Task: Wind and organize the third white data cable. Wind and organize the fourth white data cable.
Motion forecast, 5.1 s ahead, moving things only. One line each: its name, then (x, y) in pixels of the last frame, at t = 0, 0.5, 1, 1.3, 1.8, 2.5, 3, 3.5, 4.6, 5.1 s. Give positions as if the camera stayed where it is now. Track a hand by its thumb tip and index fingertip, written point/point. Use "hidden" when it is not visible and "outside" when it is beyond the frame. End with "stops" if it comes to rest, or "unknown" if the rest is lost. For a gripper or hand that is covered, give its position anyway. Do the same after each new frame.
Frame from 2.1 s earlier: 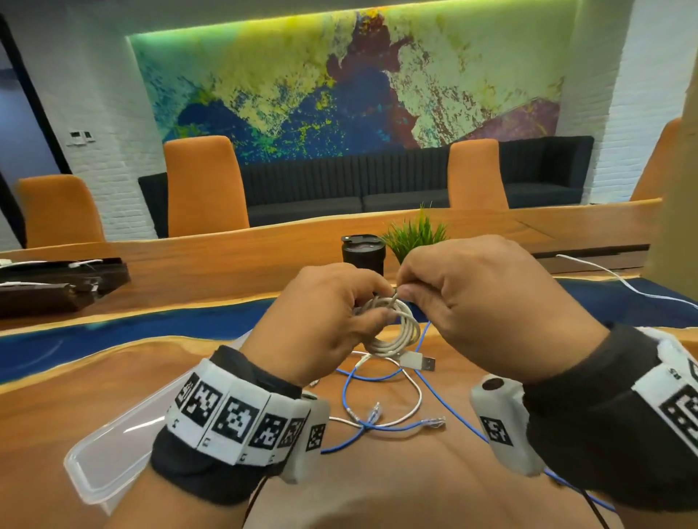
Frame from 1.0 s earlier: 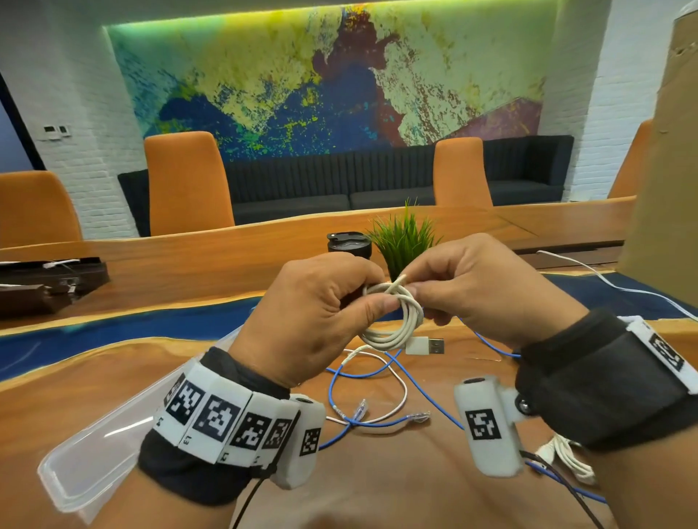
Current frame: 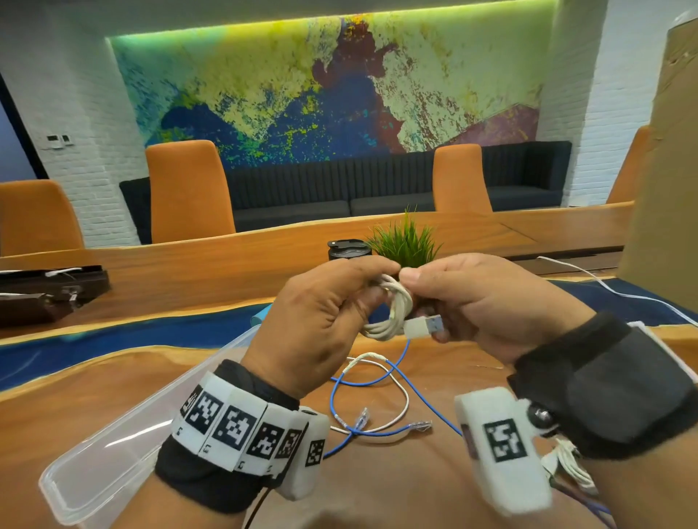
off-white USB cable: (390, 309) (386, 307) (397, 305) (392, 307) (491, 285) (487, 397) stops
thin white USB cable: (373, 394) (373, 394) (373, 394) (373, 394) (373, 394) (373, 394) (316, 420) (290, 429) (283, 231) (373, 179)
left hand: (378, 285)/(395, 264) (380, 290)/(385, 296) (387, 281)/(387, 282) (384, 285)/(388, 278) (437, 297)/(429, 256) (298, 405)/(305, 401) (277, 449)/(263, 442) (197, 349)/(203, 362) (273, 90)/(291, 77) (346, 148)/(366, 195)
right hand: (395, 279)/(388, 298) (392, 265)/(391, 275) (403, 261)/(389, 285) (400, 265)/(391, 283) (502, 276)/(503, 270) (488, 335)/(496, 334) (363, 490)/(341, 448) (368, 464)/(369, 444) (351, 79)/(256, 188) (390, 172)/(368, 197)

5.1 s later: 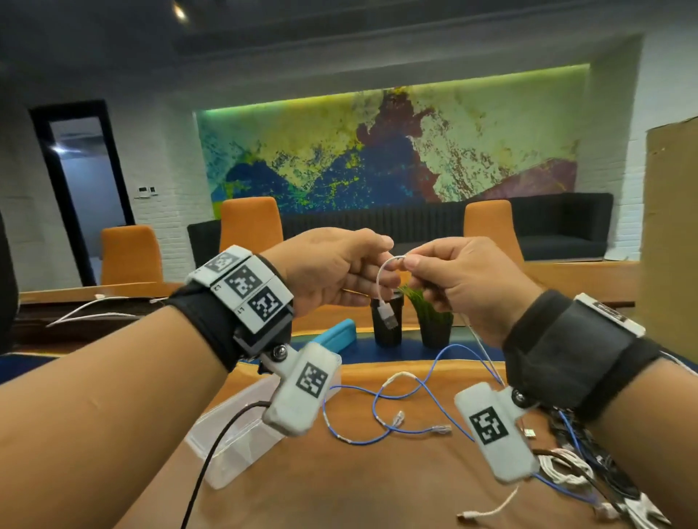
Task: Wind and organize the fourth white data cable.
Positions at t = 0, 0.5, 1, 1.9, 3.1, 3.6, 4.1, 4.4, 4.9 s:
thin white USB cable: (401, 260) (391, 254) (405, 318) (401, 305) (392, 303) (384, 311) (384, 312) (393, 309) (394, 306)
left hand: (389, 245)/(398, 267) (357, 252)/(369, 251) (408, 322)/(417, 324) (397, 312)/(406, 319) (385, 296)/(386, 301) (371, 311)/(376, 303) (376, 310)/(379, 315) (382, 311)/(387, 316) (387, 301)/(391, 307)
right hand: (410, 257)/(399, 268) (425, 279)/(417, 287) (414, 302)/(411, 309) (430, 293)/(423, 297) (395, 317)/(400, 327) (442, 290)/(435, 299) (423, 327)/(420, 335) (431, 295)/(426, 295) (408, 306)/(395, 309)

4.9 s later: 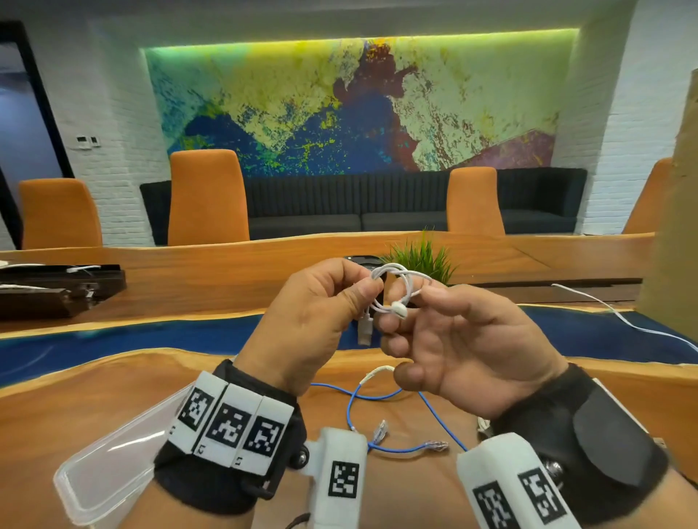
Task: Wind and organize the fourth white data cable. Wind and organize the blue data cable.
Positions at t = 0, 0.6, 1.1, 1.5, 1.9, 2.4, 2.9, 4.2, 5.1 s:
thin white USB cable: (392, 290) (360, 271) (396, 305) (387, 310) (401, 304) (395, 296) (401, 301) (397, 309) (457, 306)
left hand: (374, 279)/(379, 289) (340, 266)/(348, 270) (377, 291)/(385, 305) (378, 297)/(382, 308) (386, 290)/(390, 287) (375, 280)/(379, 272) (399, 290)/(388, 282) (382, 275)/(393, 311) (410, 311)/(408, 329)
right hand: (412, 290)/(388, 293) (374, 328)/(367, 323) (391, 308)/(398, 313) (402, 319)/(383, 308) (400, 291)/(392, 299) (415, 291)/(399, 269) (412, 288)/(402, 274) (392, 316)/(393, 275) (465, 289)/(464, 293)

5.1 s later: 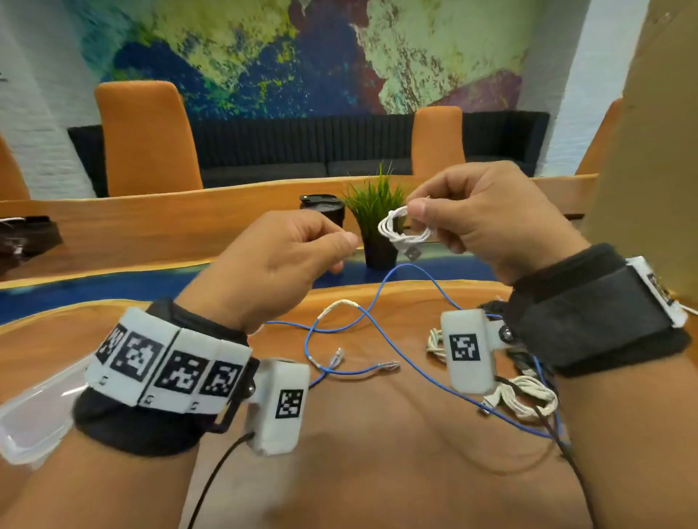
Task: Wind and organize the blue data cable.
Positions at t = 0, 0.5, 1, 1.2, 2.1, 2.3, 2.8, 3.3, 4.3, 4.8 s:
thin white USB cable: (404, 228) (464, 335) (462, 344) stops
blue network cable: (369, 315) (386, 334) (387, 334) (381, 285) (283, 343) (290, 371) (272, 380) (406, 319) (576, 119) outside
left hand: (355, 233)/(354, 252) (321, 385)/(293, 385) (305, 381)/(301, 374) (295, 345)/(291, 345) (135, 130)/(158, 160) (110, 120)/(163, 196) (147, 173)/(181, 244) unknown
right hand: (412, 210)/(411, 215) (472, 324)/(472, 324) (523, 419)/(523, 412) (498, 301)/(515, 311) (364, 98)/(361, 140) (352, 195)/(359, 229) (386, 454)/(423, 408) outside unknown

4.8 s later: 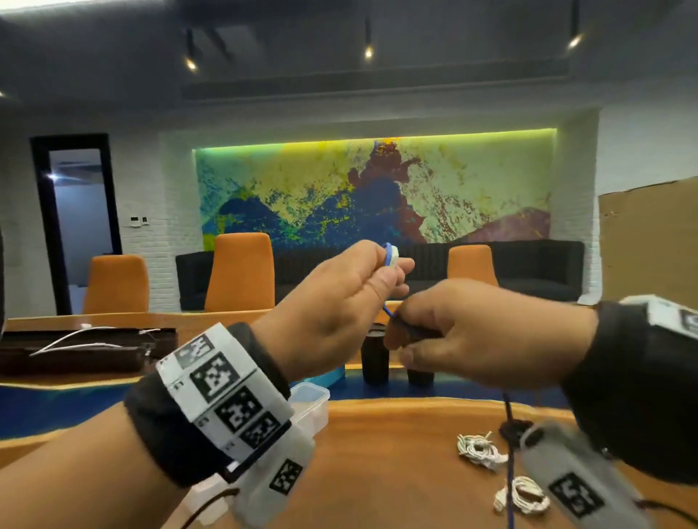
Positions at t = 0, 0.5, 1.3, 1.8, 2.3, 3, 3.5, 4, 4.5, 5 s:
blue network cable: (390, 284) (407, 291) (404, 312) (392, 316) (413, 345) (403, 347) (376, 319) (385, 337) (331, 312) (311, 270)
left hand: (395, 264)/(399, 282) (395, 294)/(404, 319) (405, 318)/(405, 331) (401, 300)/(417, 312) (404, 352)/(422, 372) (402, 359)/(414, 380) (361, 299)/(371, 311) (381, 345)/(385, 360) (317, 311)/(318, 335) (293, 251)/(299, 257)
right hand: (393, 349)/(397, 349) (429, 250)/(432, 247) (422, 318)/(426, 322) (383, 393)/(374, 380) (440, 300)/(443, 316) (420, 339)/(418, 344) (414, 326)/(409, 337) (408, 333)/(406, 340) (403, 340)/(398, 353) (395, 368)/(405, 389)

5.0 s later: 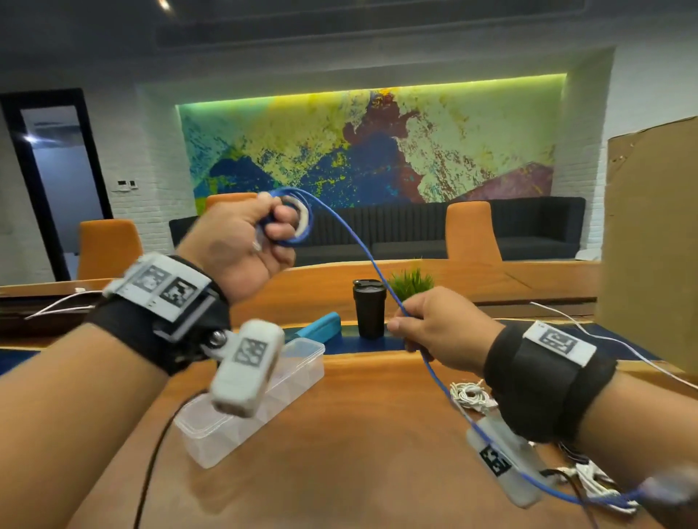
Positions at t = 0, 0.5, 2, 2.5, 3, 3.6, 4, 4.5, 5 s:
blue network cable: (294, 216) (352, 246) (374, 283) (384, 278) (381, 293) (371, 298) (328, 288) (350, 290) (373, 298)
left hand: (274, 195)/(280, 200) (336, 226)/(344, 238) (368, 272)/(369, 296) (375, 241)/(388, 269) (379, 290)/(379, 278) (357, 296)/(364, 279) (315, 281)/(319, 262) (331, 285)/(343, 274) (358, 292)/(368, 282)
right hand: (387, 317)/(397, 337) (399, 267)/(400, 304) (390, 264)/(390, 280) (387, 260)/(375, 257) (390, 276)/(378, 271) (376, 297)/(379, 269) (399, 305)/(403, 319) (409, 281)/(400, 278) (386, 284)/(376, 283)

